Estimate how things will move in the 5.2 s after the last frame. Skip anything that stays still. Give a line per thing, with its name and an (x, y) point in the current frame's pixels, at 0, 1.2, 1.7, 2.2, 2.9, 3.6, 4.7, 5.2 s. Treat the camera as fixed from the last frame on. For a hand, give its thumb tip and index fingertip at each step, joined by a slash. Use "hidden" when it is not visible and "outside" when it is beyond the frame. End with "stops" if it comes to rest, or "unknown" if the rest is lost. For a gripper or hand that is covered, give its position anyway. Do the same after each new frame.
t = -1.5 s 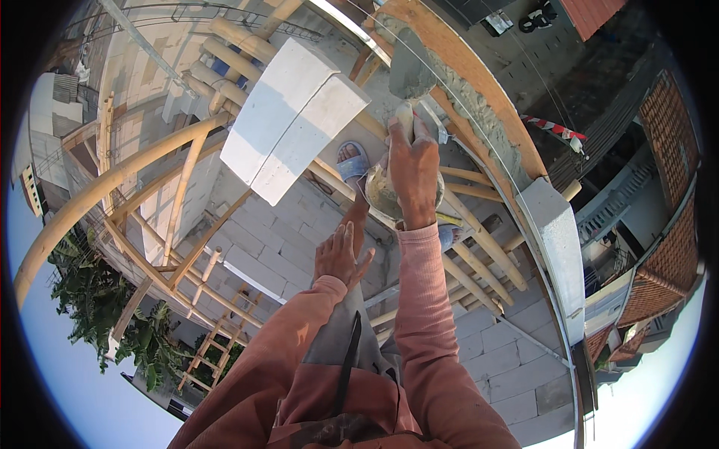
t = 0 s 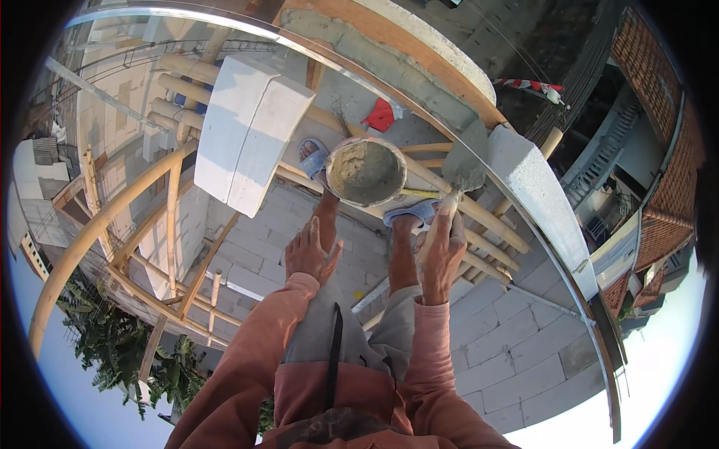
metal mortar trowel with wooden handle: (462, 175) (374, 182) (388, 177) (380, 190) (376, 153) (372, 70) (430, 124) (385, 195)
right hand: (447, 207)/(434, 206) (377, 196)/(386, 193) (398, 200)/(402, 193) (394, 202)/(411, 197) (406, 180)/(405, 171) (364, 80)/(377, 59) (420, 182)/(433, 165) (391, 225)/(405, 213)

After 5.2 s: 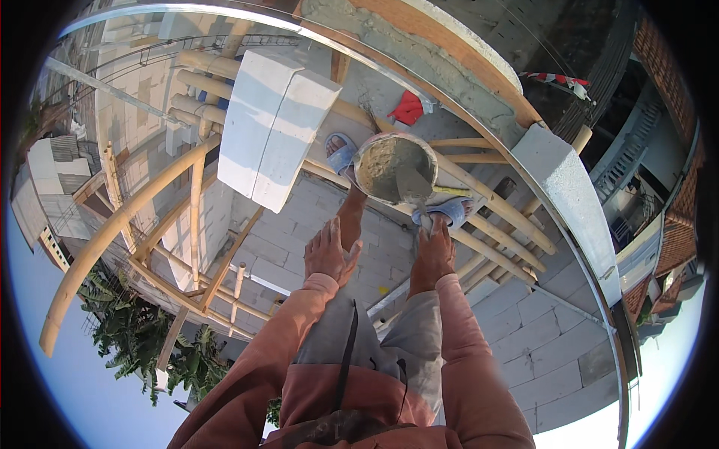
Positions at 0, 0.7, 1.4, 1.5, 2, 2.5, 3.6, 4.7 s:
metal mortar trowel with wooden handle: (416, 193) (415, 185) (422, 196) (421, 194) (433, 188) (426, 180) (415, 176) (407, 178)
left hand: (358, 242)/(335, 214) (353, 213)/(328, 191) (387, 149)/(367, 132) (386, 150)/(366, 134) (380, 200)/(365, 177) (371, 256)/(347, 231) (364, 247)/(339, 228) (361, 246)/(338, 227)
right hand: (421, 224)/(436, 212) (415, 214)/(433, 208) (414, 222)/(418, 225) (415, 222)/(420, 224) (430, 209)/(438, 206) (428, 202)/(439, 200) (419, 188)/(433, 190) (420, 201)/(427, 194)

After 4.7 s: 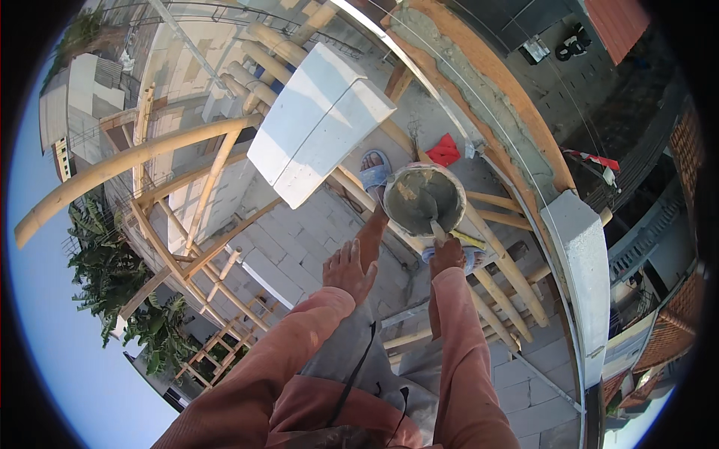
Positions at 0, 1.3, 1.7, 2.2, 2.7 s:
metal mortar trowel with wooden handle: (431, 213) (437, 227) stops
left hand: (372, 263)/(354, 237) (367, 262)/(361, 252) (402, 308)/(396, 297) (377, 315)/(364, 313) (362, 321)/(366, 295)
right hand: (437, 239)/(445, 234) (397, 325)/(424, 316) (404, 313)/(422, 310) (405, 319)/(421, 311) (404, 321)/(426, 314)

